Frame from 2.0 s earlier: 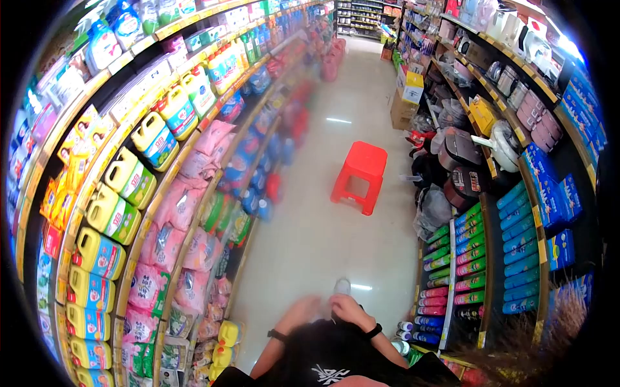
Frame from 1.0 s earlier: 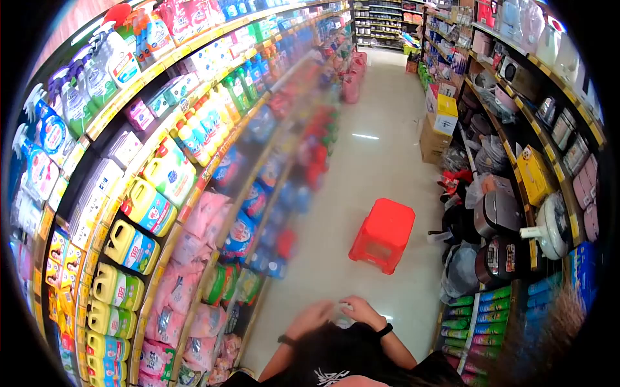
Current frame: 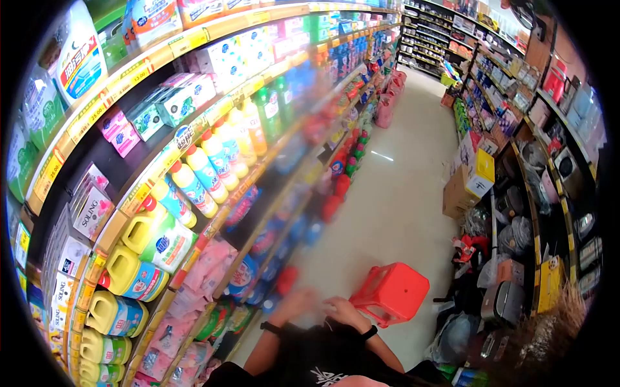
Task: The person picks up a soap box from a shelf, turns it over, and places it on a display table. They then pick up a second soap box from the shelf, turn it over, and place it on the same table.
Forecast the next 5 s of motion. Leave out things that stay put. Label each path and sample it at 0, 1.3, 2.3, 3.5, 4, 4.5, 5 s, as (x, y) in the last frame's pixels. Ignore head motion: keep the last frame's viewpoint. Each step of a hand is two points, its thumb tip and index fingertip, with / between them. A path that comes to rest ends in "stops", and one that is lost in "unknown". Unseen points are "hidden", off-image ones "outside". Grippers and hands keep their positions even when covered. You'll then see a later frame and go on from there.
white and blue soap multipack: (223, 53) (220, 59) (251, 79) (251, 80) (250, 77) (239, 60) (220, 56)
pink soap multipack: hidden hidden (219, 49) (212, 58) (202, 62) (188, 82) (179, 91)
left hand: (312, 300)/(313, 293) (228, 60)/(210, 44) (242, 90)/(246, 72) (211, 58)/(196, 56) (198, 73)/(186, 51) (183, 100)/(169, 80) (175, 110)/(157, 93)
right hand: (325, 313)/(322, 303) (241, 61)/(237, 35) (266, 78)/(273, 55) (266, 80)/(265, 58) (263, 81)/(264, 56) (260, 62)/(253, 37) (234, 53)/(230, 37)

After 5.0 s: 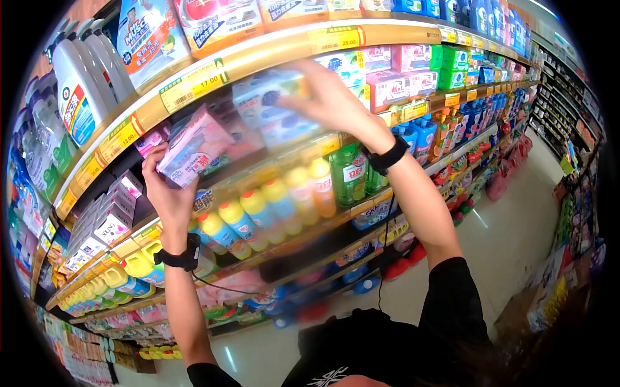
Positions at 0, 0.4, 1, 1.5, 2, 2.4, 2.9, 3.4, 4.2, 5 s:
pink soap multipack: (197, 147) (219, 152) (421, 105) (400, 75) (395, 71) (394, 65) (393, 70) (398, 70) (396, 71) (397, 64)
left hand: (194, 167)/(162, 151) (216, 177)/(176, 157) (389, 117)/(402, 90) (376, 93)/(373, 54) (372, 89)/(364, 52) (374, 86)/(366, 47) (373, 86)/(365, 49) (384, 91)/(370, 51) (382, 94)/(367, 53) (387, 84)/(369, 49)
right hand: (281, 103)/(283, 69) (280, 94)/(290, 61) (419, 131)/(431, 86) (408, 89)/(417, 48) (398, 86)/(414, 42) (402, 61)/(404, 44) (395, 80)/(401, 49) (414, 79)/(413, 48) (398, 87)/(416, 64) (399, 82)/(411, 44)

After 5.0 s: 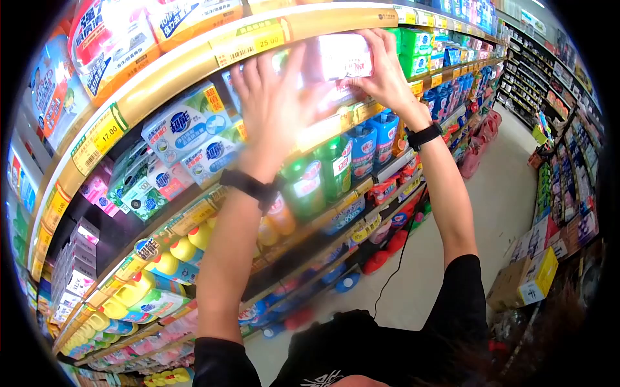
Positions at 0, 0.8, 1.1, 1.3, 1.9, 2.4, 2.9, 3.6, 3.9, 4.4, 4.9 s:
pink soap multipack: (341, 57) (328, 60) stops
small pink and white soap box: (170, 180) (170, 180) (170, 180) (170, 180) (170, 180) (170, 180) (165, 168) (166, 169) (155, 186) (224, 325) outside
small pink and white soap box: hidden hidden hidden hidden hidden hidden hidden hidden hidden (233, 340) outside
left hand: (329, 85)/(302, 44) (311, 80)/(298, 46) (310, 80)/(297, 46) (311, 81)/(296, 44) (135, 194)/(116, 183) (136, 202)/(117, 184) (184, 177)/(160, 154) (186, 181)/(161, 153) (170, 195)/(138, 169) (238, 341)/(205, 322) outside
right hand: (347, 78)/(358, 30) (329, 73)/(338, 35) (331, 72)/(337, 35) (331, 73)/(337, 32) (300, 86)/(329, 39) (265, 121)/(268, 75) (164, 155)/(148, 126) (172, 149)/(147, 124) (174, 188)/(144, 154) (226, 328)/(220, 306) (211, 386)/(204, 377)

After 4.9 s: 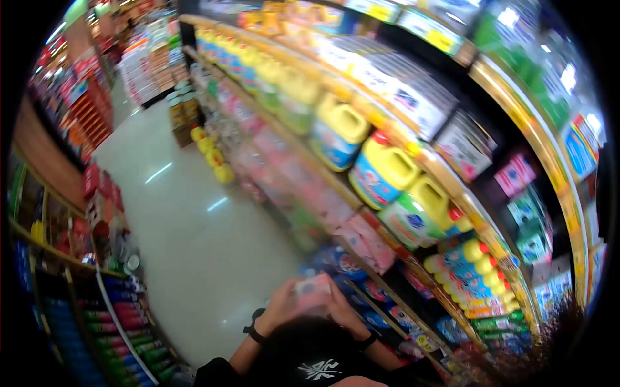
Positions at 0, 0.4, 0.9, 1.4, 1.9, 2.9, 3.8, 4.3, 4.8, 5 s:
small pink and white soap box: (312, 290) (225, 268) (197, 250) (212, 217) (275, 257) (532, 244) (465, 271) (263, 285) (179, 271) (170, 259)
small pink and white soap box: (313, 309) (232, 286) hidden hidden hidden hidden (521, 237) (521, 237) hidden hidden
left hand: (312, 308)/(302, 279) (228, 283)/(214, 257) (200, 262)/(186, 241) (209, 229)/(204, 210) (266, 269)/(268, 239) (519, 244)/(546, 225) (453, 275)/(478, 245) (258, 301)/(255, 271) (179, 285)/(166, 262) (169, 270)/(158, 250)
right hand: (320, 293)/(321, 276) (231, 285)/(232, 256) (198, 262)/(196, 241) (211, 229)/(215, 204) (268, 269)/(280, 243) (526, 254)/(550, 239) (460, 278)/(489, 267) (261, 300)/(269, 270) (181, 282)/(177, 255) (172, 268)/(170, 245)

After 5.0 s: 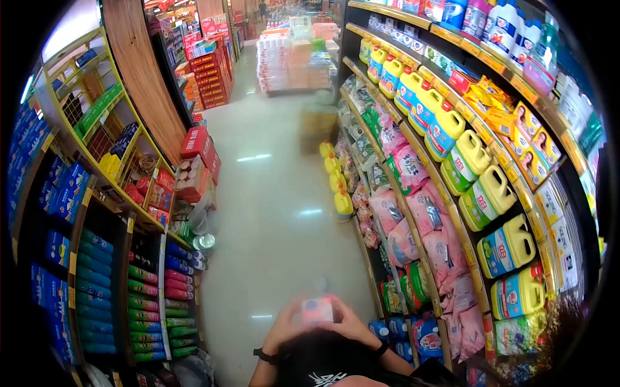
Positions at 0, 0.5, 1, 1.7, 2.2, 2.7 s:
small pink and white soap box: (317, 311) (309, 232) (297, 179) (255, 117) (249, 103) (260, 80)
left hand: (315, 325)/(307, 297) (308, 244)/(301, 219) (296, 186)/(291, 169) (251, 124)/(247, 117) (246, 108)/(243, 104) (256, 84)/(255, 80)
right hand: (319, 323)/(323, 297) (312, 242)/(314, 223) (301, 183)/(303, 173) (255, 118)/(261, 110) (249, 101)/(253, 99) (260, 79)/(263, 78)

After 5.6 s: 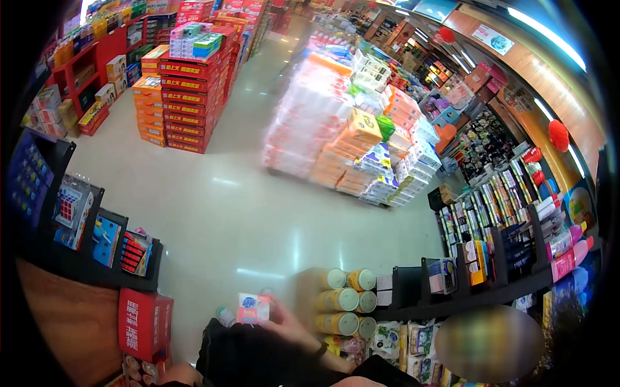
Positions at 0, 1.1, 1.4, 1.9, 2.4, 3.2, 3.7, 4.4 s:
small pink and white soap box: (253, 309) (243, 223) (246, 182) (235, 148) (204, 106) (187, 79) (189, 58) (185, 38)
right hand: (258, 322)/(259, 293) (247, 234)/(250, 212) (252, 190)/(254, 170) (242, 149)/(244, 142) (206, 108)/(214, 99) (188, 81)/(195, 76) (190, 57)/(196, 51) (186, 38)/(194, 32)

